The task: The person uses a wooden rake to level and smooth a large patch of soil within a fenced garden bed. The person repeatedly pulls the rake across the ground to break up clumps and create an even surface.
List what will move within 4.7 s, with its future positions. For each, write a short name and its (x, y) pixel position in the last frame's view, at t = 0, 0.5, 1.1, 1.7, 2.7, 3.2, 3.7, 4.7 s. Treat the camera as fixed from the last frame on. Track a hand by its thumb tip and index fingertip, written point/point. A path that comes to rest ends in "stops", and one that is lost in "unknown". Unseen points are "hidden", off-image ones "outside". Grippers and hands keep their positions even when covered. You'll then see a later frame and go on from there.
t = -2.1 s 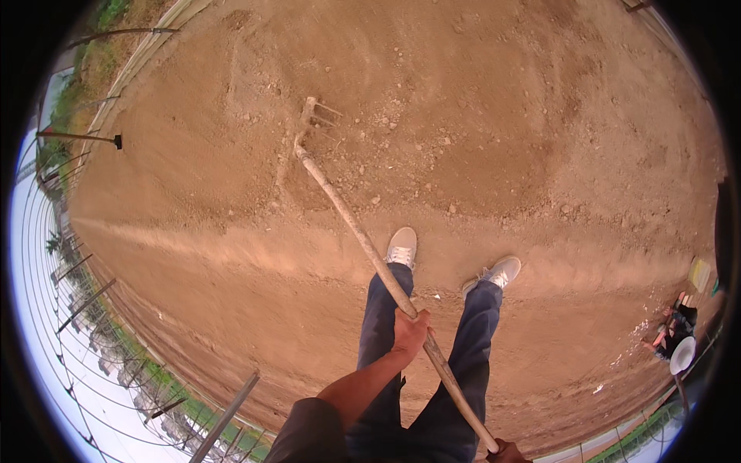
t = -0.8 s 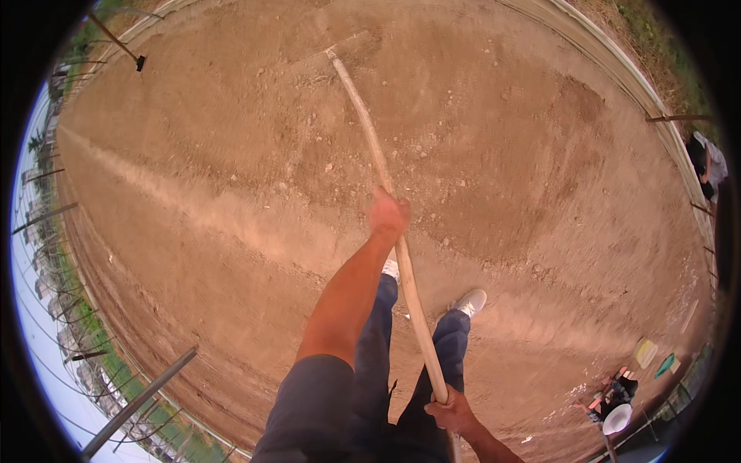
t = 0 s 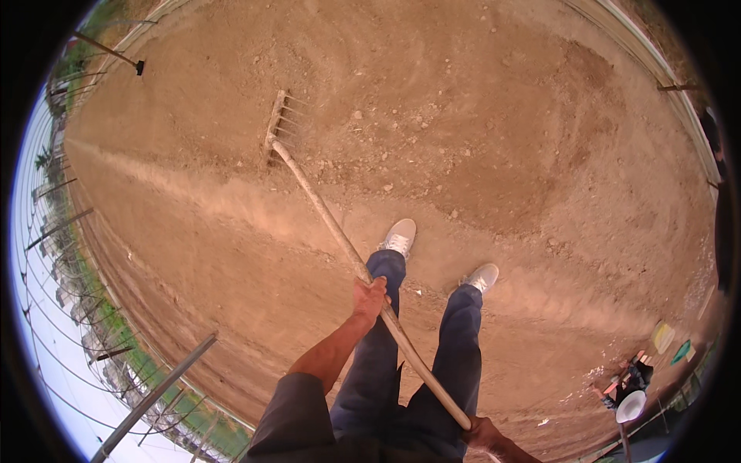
wooden-handled rake: (346, 247) (354, 204) (344, 171) (302, 84) (434, 79) (462, 167) (364, 146) (379, 212)
left hand: (385, 278)/(382, 286) (401, 247)/(396, 254) (372, 213)/(370, 218) (333, 95)/(336, 109) (464, 114)/(456, 131) (489, 215)/(480, 226) (396, 182)/(392, 193) (421, 268)/(408, 270)
right hand: (460, 434)/(460, 428) (473, 428)/(476, 422) (429, 417)/(430, 415) (358, 228)/(365, 224) (485, 430)/(478, 421) (453, 459)/(456, 459) (440, 429)/(443, 426) (479, 458)/(483, 453)

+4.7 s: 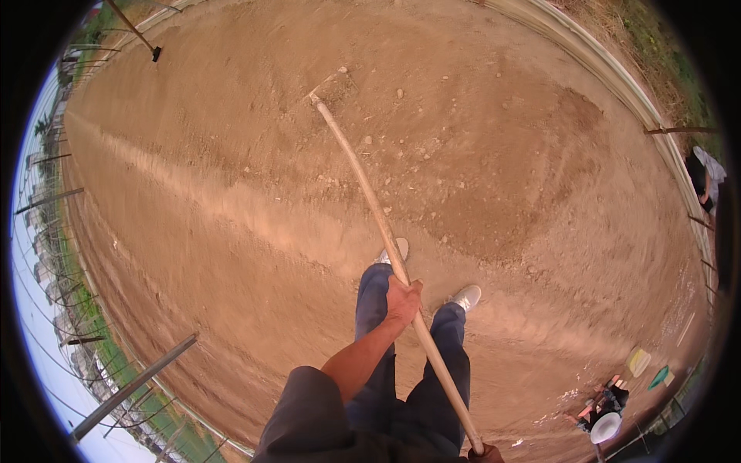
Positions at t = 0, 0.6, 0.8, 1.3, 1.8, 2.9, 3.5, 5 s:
wooden-handled rake: (386, 229) (373, 274) (430, 280) (434, 245) (317, 210) (217, 179) (379, 228) (256, 145)
left hand: (420, 281)/(407, 283) (421, 319)/(411, 323) (491, 330)/(476, 336) (498, 293)/(483, 298) (354, 230)/(355, 241) (265, 179)/(252, 186) (431, 263)/(425, 270) (299, 157)/(297, 167)
right hand: (465, 458)/(468, 454) (502, 451)/(507, 442) (561, 436)/(565, 431) (584, 409)/(585, 407) (486, 369)/(490, 366) (349, 329)/(355, 310) (570, 423)/(574, 415) (321, 314)/(330, 302)

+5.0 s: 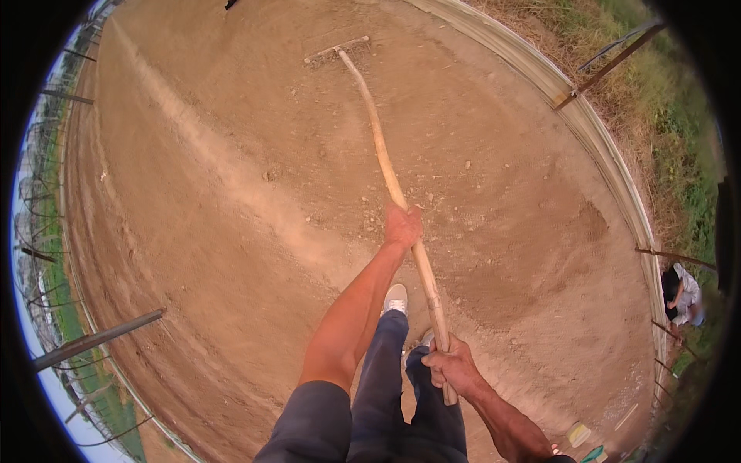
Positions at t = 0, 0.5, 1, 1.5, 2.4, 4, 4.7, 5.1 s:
wooden-handled rake: (390, 179) (442, 305) (384, 263) (255, 123) (380, 263) (437, 320) (391, 214) (377, 107)
left hand: (414, 207)/(403, 212) (477, 372)/(473, 375) (425, 318)/(421, 322) (285, 141)/(284, 150) (428, 321)/(424, 325) (484, 387)/(481, 390) (404, 260)/(402, 265) (397, 143)/(393, 152)
right hand: (426, 360)/(435, 351) outside (474, 456)/(482, 454) (281, 208)/(291, 207) outside outside (411, 430)/(415, 429) (375, 238)/(383, 237)

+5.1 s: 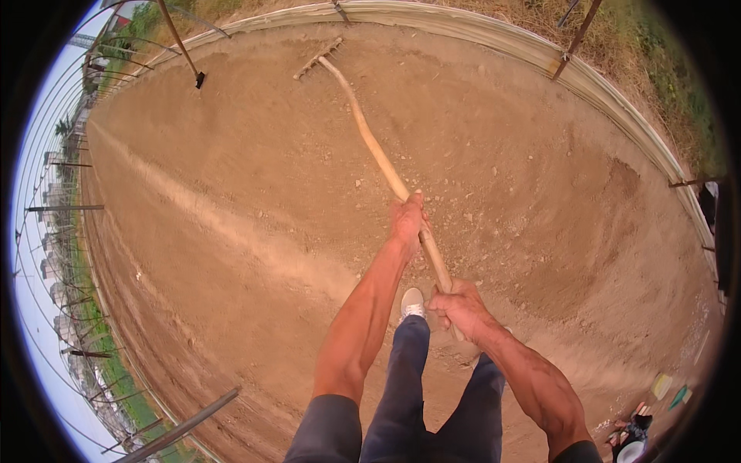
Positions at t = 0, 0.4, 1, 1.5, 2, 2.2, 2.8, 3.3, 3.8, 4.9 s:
wooden-handled rake: (387, 169) (405, 159) (516, 221) (572, 279) (560, 258) (562, 259) (520, 369) (516, 316) (513, 292) (445, 276)
left hand: (419, 195)/(418, 207) (433, 177)/(429, 188) (512, 245)/(504, 250) (568, 312)/(561, 314) (551, 279)/(542, 281) (552, 279)/(540, 277) (545, 443)/(540, 445) (538, 359)/(534, 364) (522, 327)/(514, 332) (456, 290)/(456, 297)
right hand: (431, 309)/(438, 305) (460, 331)/(464, 323) (512, 453)/(509, 452) outside (485, 454)/(487, 451) outside outside outside outside (505, 422)/(509, 417)

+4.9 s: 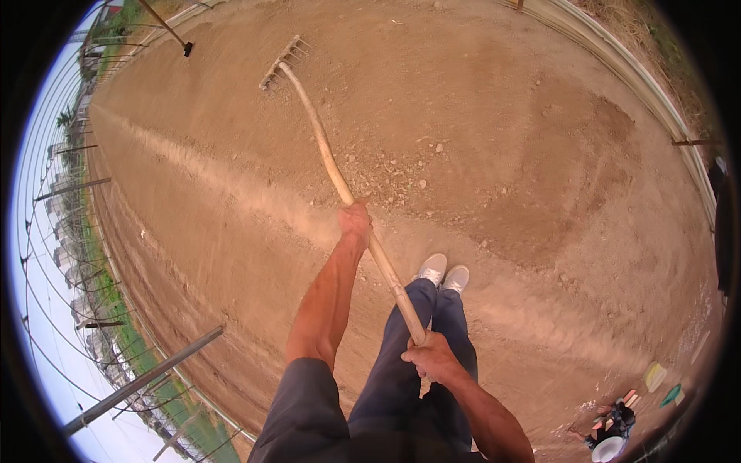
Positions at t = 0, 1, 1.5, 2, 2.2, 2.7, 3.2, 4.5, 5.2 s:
wooden-handled rake: (337, 178) (476, 295) (498, 302) (432, 261) (441, 264) (529, 300) (531, 308) (552, 331) (569, 335)
left hand: (366, 201)/(366, 208) (514, 349)/(501, 353) (546, 344)/(542, 353) (457, 269)/(457, 280) (463, 266)/(460, 277) (554, 323)/(548, 329) (554, 319)/(553, 326) (576, 360)/(573, 362) (580, 346)/(580, 348)
right hand: (410, 360)/(417, 355) (551, 459)/(554, 462) (580, 454)/(586, 449) (548, 407)/(551, 402) (562, 402)/(565, 396) (614, 422)/(618, 417) (610, 430)/(612, 428) (591, 457)/(594, 454) (590, 446)/(592, 445)

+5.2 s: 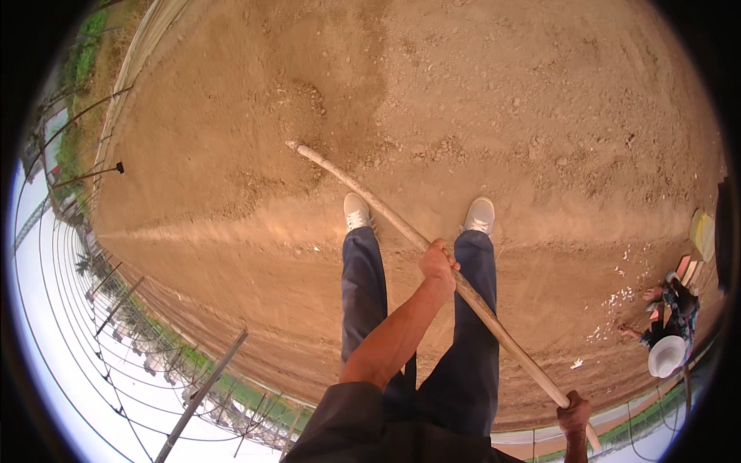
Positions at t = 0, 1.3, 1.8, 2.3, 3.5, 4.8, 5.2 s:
wooden-handled rake: (408, 231) (275, 110) (201, 100) (277, 92) (260, 158) (219, 230) (227, 219)
left hand: (444, 240)/(443, 246) (306, 115)/(310, 126) (247, 91)/(253, 101) (331, 114)/(331, 134) (308, 170)/(307, 182) (248, 224)/(249, 230) (260, 202)/(264, 212)
right hand: (564, 404)/(567, 404) (440, 320)/(446, 313) (321, 303)/(332, 285) (383, 406)/(395, 393) (406, 374)/(415, 364) (337, 325)/(341, 313) (388, 344)/(395, 329)

